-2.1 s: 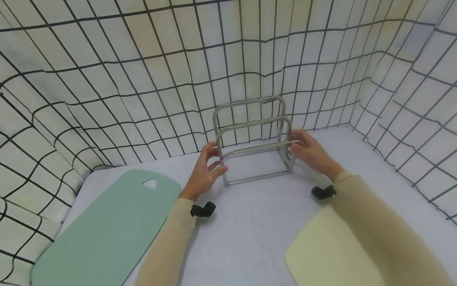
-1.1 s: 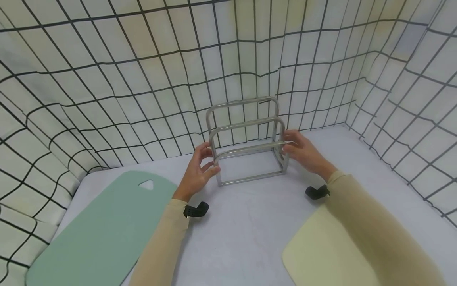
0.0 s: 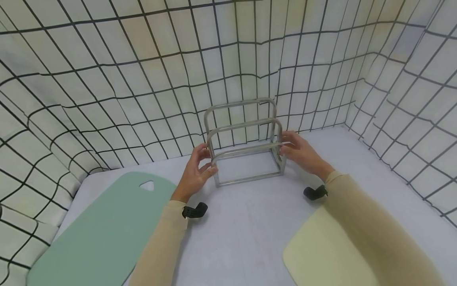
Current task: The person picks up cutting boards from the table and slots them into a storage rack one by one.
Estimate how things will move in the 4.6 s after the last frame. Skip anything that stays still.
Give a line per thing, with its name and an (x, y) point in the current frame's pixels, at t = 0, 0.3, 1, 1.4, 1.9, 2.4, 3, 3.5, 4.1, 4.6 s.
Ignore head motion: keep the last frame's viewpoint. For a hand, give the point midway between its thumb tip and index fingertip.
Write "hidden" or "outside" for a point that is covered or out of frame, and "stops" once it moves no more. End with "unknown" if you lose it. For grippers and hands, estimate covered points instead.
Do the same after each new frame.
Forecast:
metal wire storage rack: (245, 142) (244, 142) (241, 143) (240, 143) (240, 143) (237, 143) (236, 143) stops
left hand: (206, 156) (205, 157) (202, 158) (201, 158) (201, 158) (198, 158) (196, 158) stops
right hand: (270, 143) (269, 143) (266, 143) (265, 144) (266, 145) (263, 144) (261, 144) stops

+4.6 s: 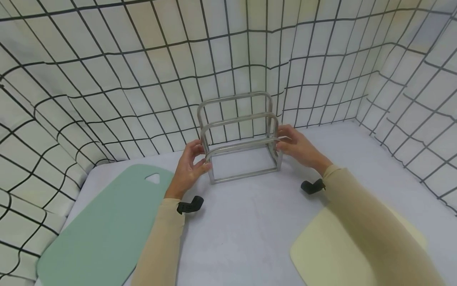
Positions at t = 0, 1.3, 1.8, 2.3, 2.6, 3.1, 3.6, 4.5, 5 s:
left hand: (200, 153) (200, 155) (199, 154) (199, 154) (199, 154) (189, 154) (171, 154) (141, 161) (128, 168)
right hand: (266, 139) (265, 138) (265, 139) (266, 139) (265, 138) (265, 134) (273, 121) (256, 128) (234, 141)

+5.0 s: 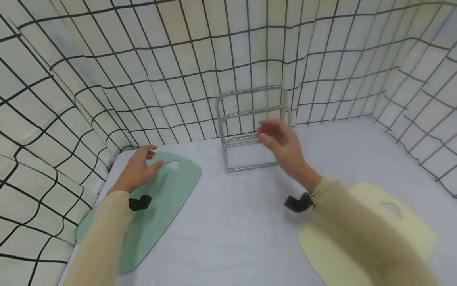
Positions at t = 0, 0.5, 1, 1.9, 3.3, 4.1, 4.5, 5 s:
left hand: (152, 155) (144, 161) (138, 165) (131, 167) (127, 172) stops
right hand: (250, 132) (227, 148) (208, 164) (194, 182) (189, 191) (187, 188) stops

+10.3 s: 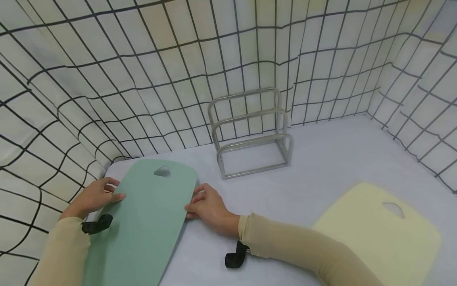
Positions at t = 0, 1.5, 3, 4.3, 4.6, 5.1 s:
mint green cutting board: (140, 226) (134, 226) (131, 226) (129, 223) (130, 221) (133, 217)
left hand: (113, 189) (105, 189) (98, 189) (90, 188) stops
right hand: (181, 201) (177, 200) (174, 197) (171, 192) (172, 189) (174, 185)

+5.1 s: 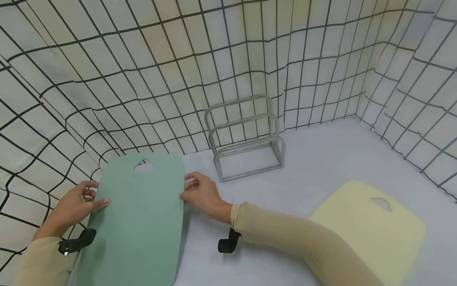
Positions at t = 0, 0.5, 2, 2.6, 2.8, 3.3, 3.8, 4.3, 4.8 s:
mint green cutting board: (135, 218) (137, 216) (139, 213) (140, 210) (140, 210) (139, 209) stops
left hand: (95, 190) (96, 189) (93, 190) (94, 189) (93, 188) (90, 187) (89, 187) (87, 187) (85, 185)
right hand: (174, 187) (175, 184) (177, 180) (177, 177) (177, 176) (176, 174) stops

